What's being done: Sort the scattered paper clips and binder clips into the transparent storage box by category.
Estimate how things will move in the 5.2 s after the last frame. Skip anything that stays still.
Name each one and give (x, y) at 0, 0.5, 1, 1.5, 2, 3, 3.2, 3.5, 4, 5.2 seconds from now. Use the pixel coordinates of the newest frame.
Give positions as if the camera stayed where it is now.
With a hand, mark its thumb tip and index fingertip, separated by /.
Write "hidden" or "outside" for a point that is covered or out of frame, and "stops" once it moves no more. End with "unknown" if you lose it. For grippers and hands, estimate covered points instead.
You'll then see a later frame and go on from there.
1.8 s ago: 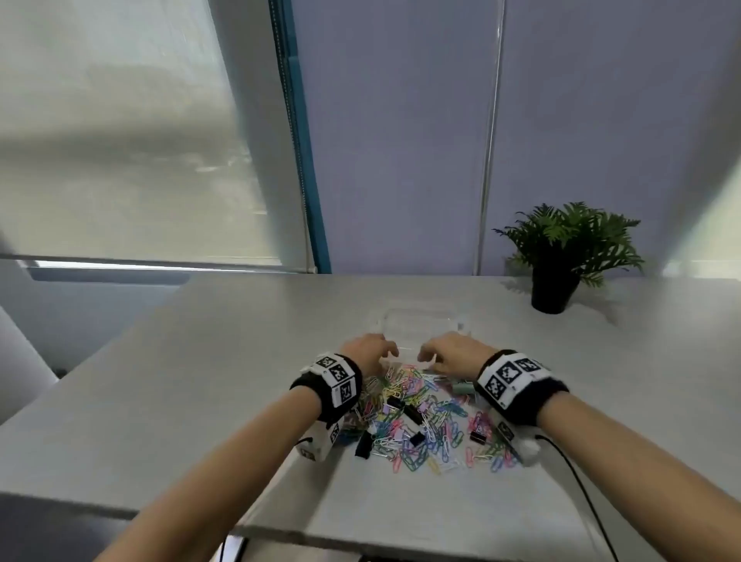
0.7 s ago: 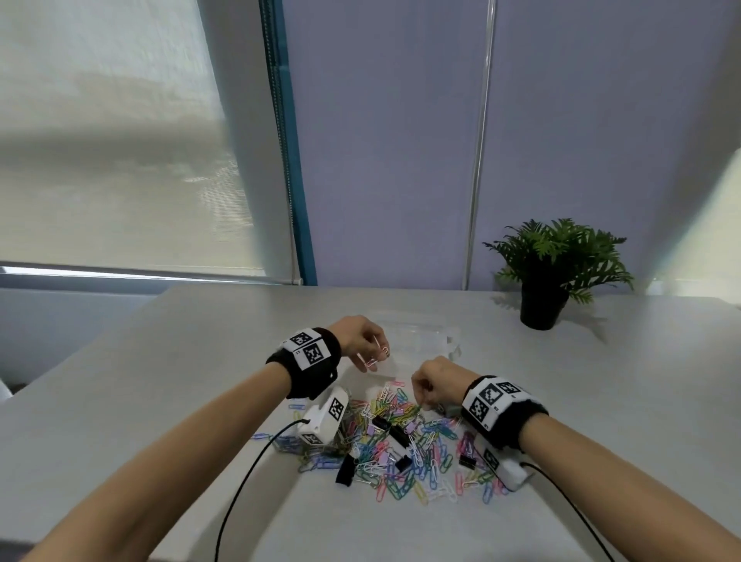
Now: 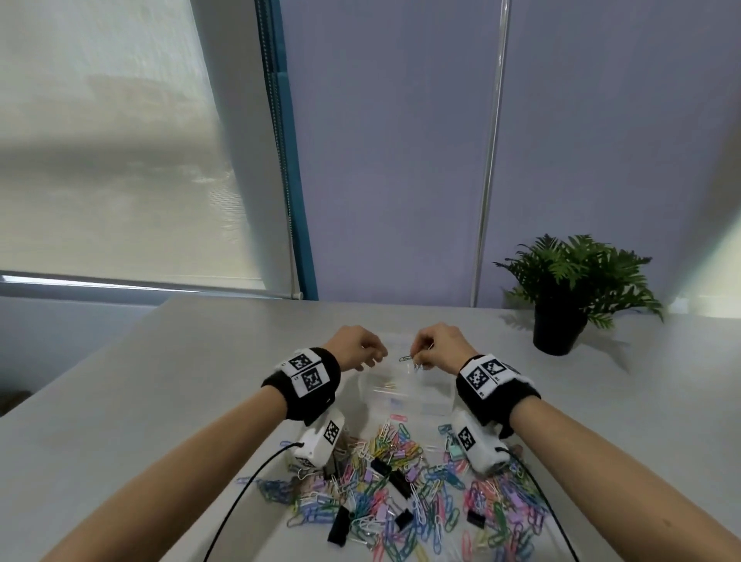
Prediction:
bunch of colored paper clips: hidden hidden hidden (380, 412) (386, 380) (386, 380) (386, 380) hidden hidden hidden
bunch of colored paper clips: hidden hidden hidden hidden hidden hidden hidden (366, 406) (398, 354) hidden
bunch of colored paper clips: hidden hidden hidden hidden hidden hidden hidden (416, 415) (438, 364) hidden
left hand: (374, 351)/(382, 354) (373, 436)/(382, 411) (381, 449)/(378, 434) (378, 422)/(373, 415) (375, 366)/(381, 358) (365, 440)/(372, 438) (366, 434)/(373, 430) (364, 403)/(373, 403) (393, 359)/(402, 354) (344, 437)/(353, 416)
right hand: (422, 359)/(414, 356) (405, 428)/(390, 422) (417, 432)/(412, 439) (423, 412)/(423, 405) (421, 351)/(419, 346) (396, 423)/(392, 431) (399, 435)/(390, 430) (409, 409)/(400, 403) (435, 361)/(430, 354) (346, 479)/(355, 428)

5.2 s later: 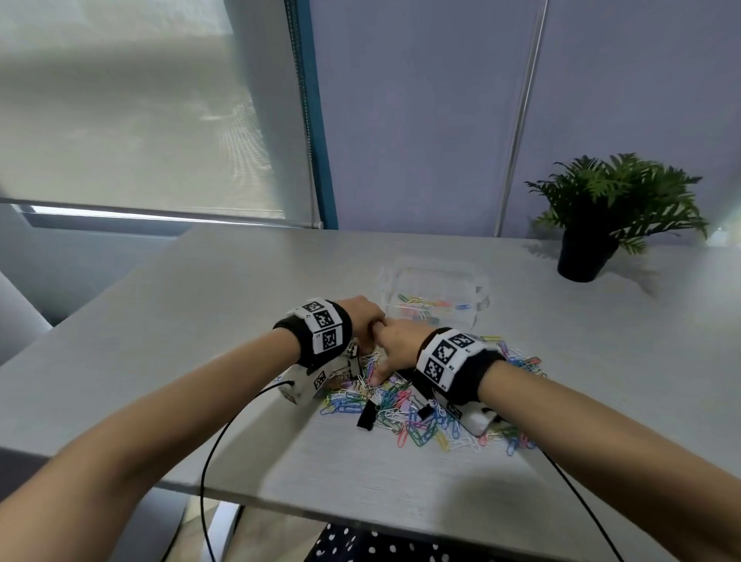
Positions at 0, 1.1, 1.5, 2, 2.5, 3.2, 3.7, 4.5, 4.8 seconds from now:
bunch of colored paper clips: hidden hidden hidden hidden (418, 333) (442, 273) hidden hidden hidden
left hand: (369, 347)/(376, 331) (409, 267)/(417, 269) (375, 313)/(387, 319) (383, 359)/(389, 356) (384, 327)/(386, 332) (385, 275)/(401, 279) (329, 330)/(346, 315) (347, 333)/(351, 325) (346, 324)/(352, 326)
right hand: (372, 380)/(379, 340) (446, 260)/(448, 256) (426, 303)/(423, 304) (399, 364)/(407, 348) (416, 336)/(417, 328) (443, 275)/(441, 269) (370, 344)/(371, 326) (396, 352)/(388, 356) (398, 347)/(389, 347)

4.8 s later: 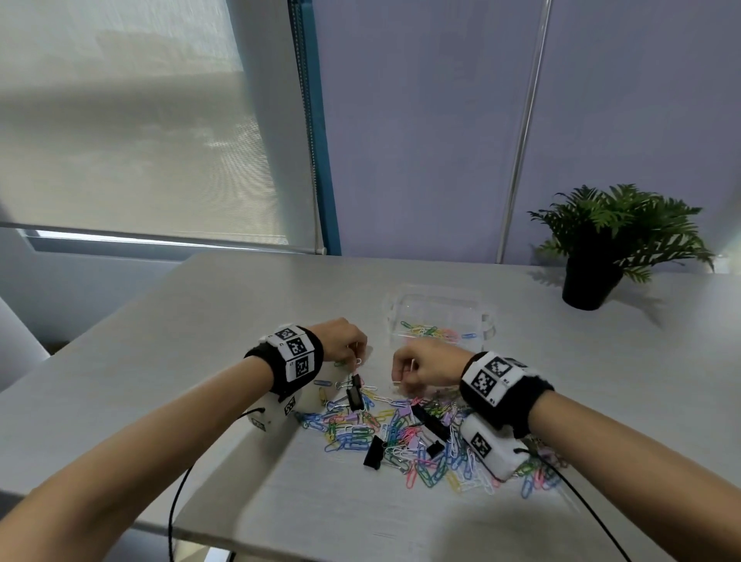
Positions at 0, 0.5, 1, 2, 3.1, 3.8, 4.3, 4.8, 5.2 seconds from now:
large black binder clip: (354, 397) (354, 397) (354, 397) (305, 380) hidden (306, 371) stops
left hand: (351, 354)/(357, 355) (427, 287)/(425, 298) (357, 355)/(370, 360) (313, 383)/(311, 370) (337, 394)/(338, 392) (394, 311)/(411, 312) (314, 435)/(312, 409) (348, 418)/(348, 405) (342, 402)/(341, 395)
right hand: (405, 378)/(395, 378) (449, 305)/(446, 307) (402, 393)/(401, 376) (386, 405)/(384, 386) (414, 362)/(418, 356) (452, 324)/(447, 322) (376, 411)/(365, 383) (396, 381)/(389, 389) (396, 385)/(394, 384)

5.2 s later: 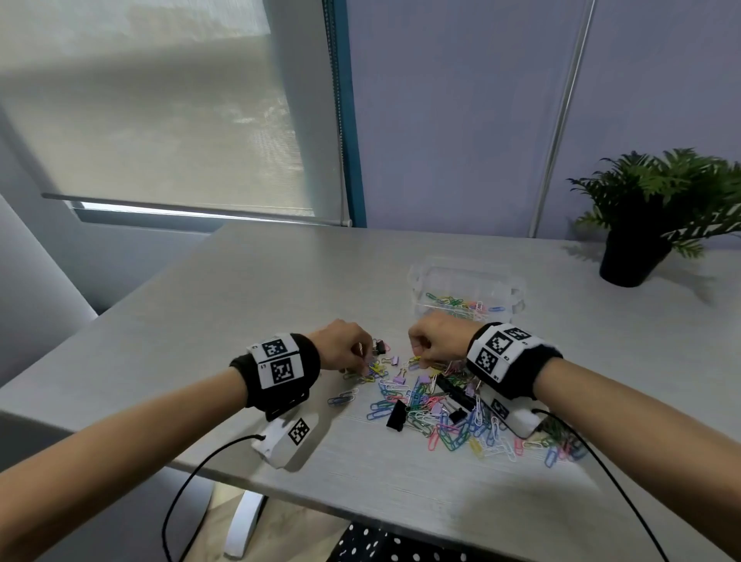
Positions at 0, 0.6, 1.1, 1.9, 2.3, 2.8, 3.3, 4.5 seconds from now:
bunch of colored paper clips: (367, 370) (435, 268) hidden hidden hidden hidden hidden hidden
yellow paper clip: (416, 360) (477, 271) hidden hidden hidden hidden hidden hidden
bunch of colored paper clips: hidden hidden hidden hidden (390, 382) (404, 303) hidden hidden
left hand: (366, 367)/(366, 361) (432, 272)/(432, 268) (396, 285)/(406, 286) (394, 411)/(385, 360) (388, 389)/(386, 373) (406, 304)/(408, 301) (431, 277)/(435, 278) (381, 389)/(382, 368)
right hand: (420, 354)/(418, 353) (482, 283)/(487, 275) (455, 300)/(451, 298) (404, 385)/(405, 378) (413, 378)/(412, 374) (462, 298)/(462, 295) (489, 293)/(481, 294) (405, 385)/(400, 372)

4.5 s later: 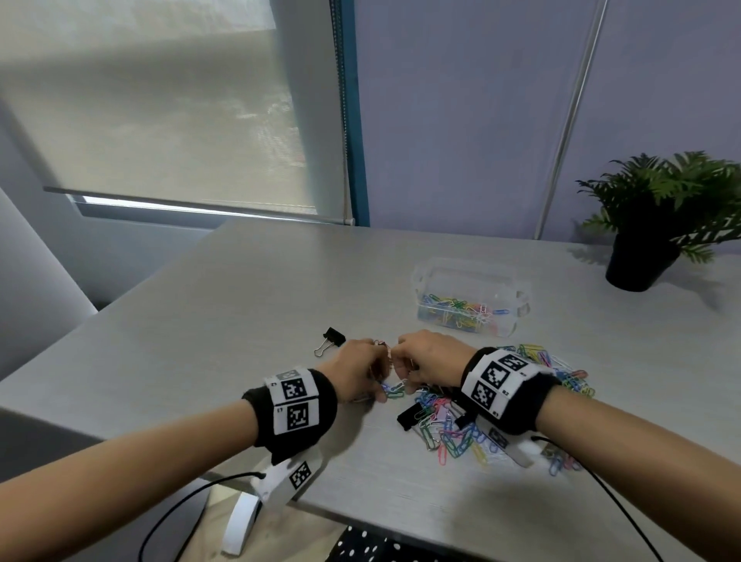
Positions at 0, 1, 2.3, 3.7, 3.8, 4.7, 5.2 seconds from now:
small black binder clip: (382, 348) (382, 348) (381, 349) hidden hidden (421, 337) (421, 337)
left hand: (383, 391)/(384, 370) (397, 320)/(404, 323) (363, 340)/(371, 330) (362, 353)/(363, 348) (351, 338)/(353, 337) (346, 343)/(357, 344) (348, 351)/(358, 343)
right hand: (407, 388)/(402, 375) (426, 338)/(428, 333) (387, 345)/(384, 335) (393, 357)/(389, 356) (389, 350)/(389, 347) (409, 382)/(403, 385) (395, 386)/(384, 389)

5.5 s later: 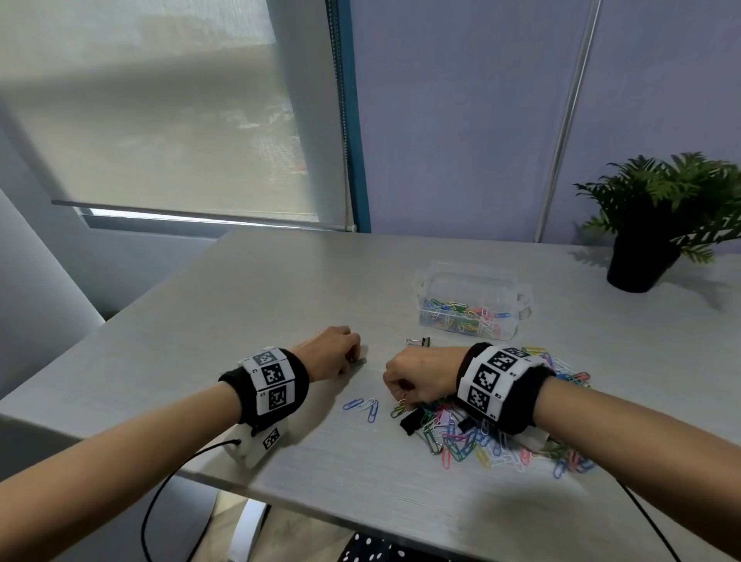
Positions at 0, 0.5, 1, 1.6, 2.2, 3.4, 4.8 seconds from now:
bunch of colored paper clips: (399, 406) (439, 367) hidden hidden hidden hidden hidden
left hand: (342, 359)/(354, 353) (351, 365)/(361, 361) (446, 275)/(453, 274) (366, 394)/(357, 376) (393, 380)/(402, 378) (412, 374)/(412, 367) (349, 388)/(346, 371)
right hand: (403, 393)/(400, 395) (431, 361)/(430, 356) (485, 293)/(484, 288) (446, 390)/(432, 388) (455, 379)/(453, 380) (435, 375)/(444, 349) (473, 285)/(469, 283)

